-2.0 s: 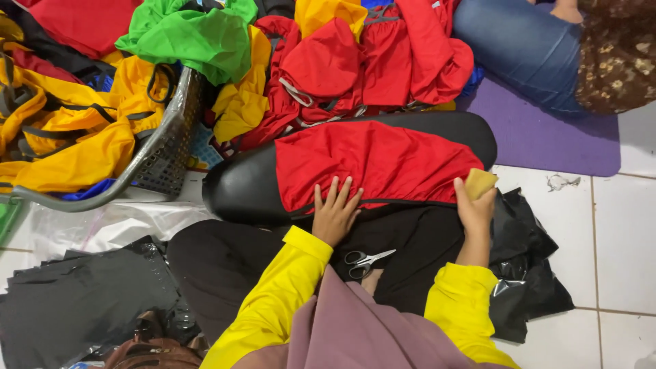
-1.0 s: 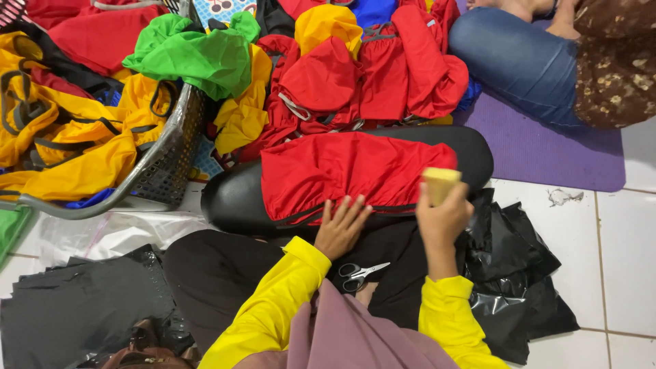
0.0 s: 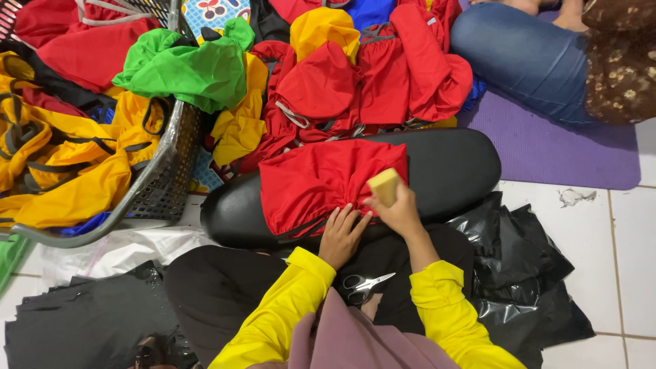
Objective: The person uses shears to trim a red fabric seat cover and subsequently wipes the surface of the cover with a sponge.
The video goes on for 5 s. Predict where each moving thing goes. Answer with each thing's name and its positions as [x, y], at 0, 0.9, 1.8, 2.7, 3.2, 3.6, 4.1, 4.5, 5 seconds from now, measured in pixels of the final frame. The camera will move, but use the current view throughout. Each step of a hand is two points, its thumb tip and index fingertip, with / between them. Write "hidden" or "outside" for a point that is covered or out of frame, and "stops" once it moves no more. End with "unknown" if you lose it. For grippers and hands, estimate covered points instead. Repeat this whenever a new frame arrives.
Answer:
red fabric cover with black trim: [330, 182] [331, 182] [333, 185] [329, 184] [332, 183] [327, 183] [317, 185] stops
yellow sponge: [384, 187] [368, 207] [426, 156] [377, 182] [403, 196] [377, 201] [351, 192] [361, 185] [347, 190]
left hand: [363, 227]/[371, 214] [372, 231]/[366, 214] [369, 225]/[365, 213] [369, 227]/[366, 215] [367, 226]/[366, 214] [365, 229]/[366, 216] [369, 234]/[364, 229] [364, 228]/[362, 211] [364, 229]/[353, 217]
right hand: [367, 203]/[381, 185] [367, 207]/[372, 198] [409, 161]/[422, 167] [374, 188]/[383, 182] [390, 204]/[410, 202] [365, 211]/[382, 199] [342, 209]/[352, 191] [351, 193]/[356, 189] [346, 196]/[353, 185]

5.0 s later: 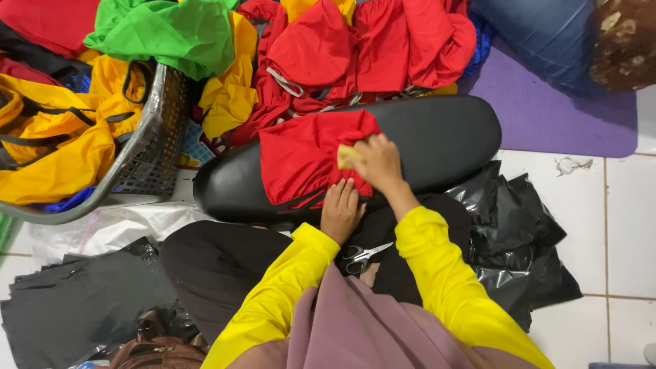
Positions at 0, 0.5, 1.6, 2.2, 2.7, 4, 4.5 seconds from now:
red fabric cover with black trim: [314, 156] [329, 149] [334, 152] [325, 139] [321, 143] [338, 147] [322, 137]
yellow sponge: [350, 157] [353, 168] [397, 151] [324, 153] [369, 116] [331, 152] [410, 115]
left hand: [367, 198]/[356, 186] [365, 201]/[358, 191] [329, 186]/[307, 169] [315, 166]/[301, 147] [300, 164]/[291, 145] [311, 171]/[292, 166] [320, 180]/[325, 178]
right hand: [348, 163]/[356, 152] [355, 164]/[366, 159] [401, 153]/[412, 142] [320, 159]/[331, 155] [360, 121]/[370, 121] [334, 148]/[347, 152] [406, 113]/[410, 127]

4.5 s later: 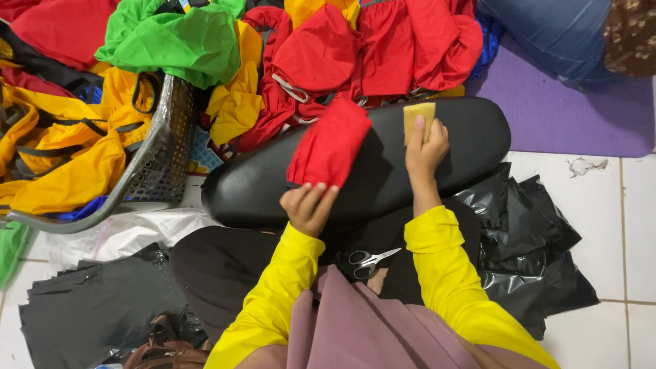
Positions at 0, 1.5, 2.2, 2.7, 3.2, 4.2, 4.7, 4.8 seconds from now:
red fabric cover with black trim: [330, 146] [349, 143] [337, 154] [348, 158] [349, 172] [346, 169] [348, 162] [349, 170]
yellow sponge: [418, 121] [321, 166] [355, 144] [429, 136] [432, 150] stops
left hand: [329, 188]/[334, 186] [339, 194]/[324, 182] [343, 193]/[323, 185] [323, 158]/[314, 150] [338, 168]/[326, 155] [323, 184]/[328, 180] [349, 177]/[346, 156] [360, 188]/[362, 162]
right hand: [413, 120]/[418, 133] [328, 164]/[343, 166] [350, 153]/[366, 152] [417, 146]/[444, 137] [364, 174]/[380, 174] [374, 190]/[373, 188] [380, 170]/[387, 188] [380, 171]/[389, 188]

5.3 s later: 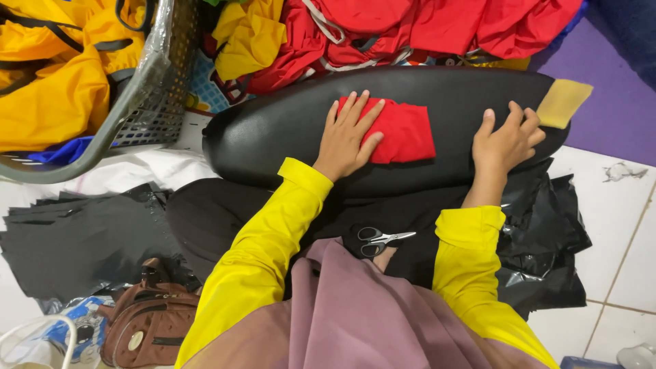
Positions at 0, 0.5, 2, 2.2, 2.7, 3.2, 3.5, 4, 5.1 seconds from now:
red fabric cover with black trim: [390, 131] [395, 132] [389, 130] [392, 124] [381, 116] [379, 117] [373, 124] [374, 153] [370, 145]
yellow sponge: [563, 104] hidden [517, 92] [358, 125] [368, 128] [458, 106] [408, 128] [411, 112] [379, 128]
left hand: [382, 139]/[380, 102] [380, 134]/[383, 102] [372, 131]/[373, 97] [360, 125]/[363, 93] [366, 131]/[376, 121] [357, 150]/[376, 107] [349, 145]/[369, 118] [365, 141]/[362, 106] [384, 160]/[367, 115]
right hand: [492, 113]/[513, 104] [570, 101]/[567, 101] [520, 108]/[535, 97] [368, 127]/[376, 110] [376, 126]/[390, 112] [447, 99]/[464, 90] [379, 156]/[404, 116] [398, 133]/[420, 99] [383, 123]/[398, 124]

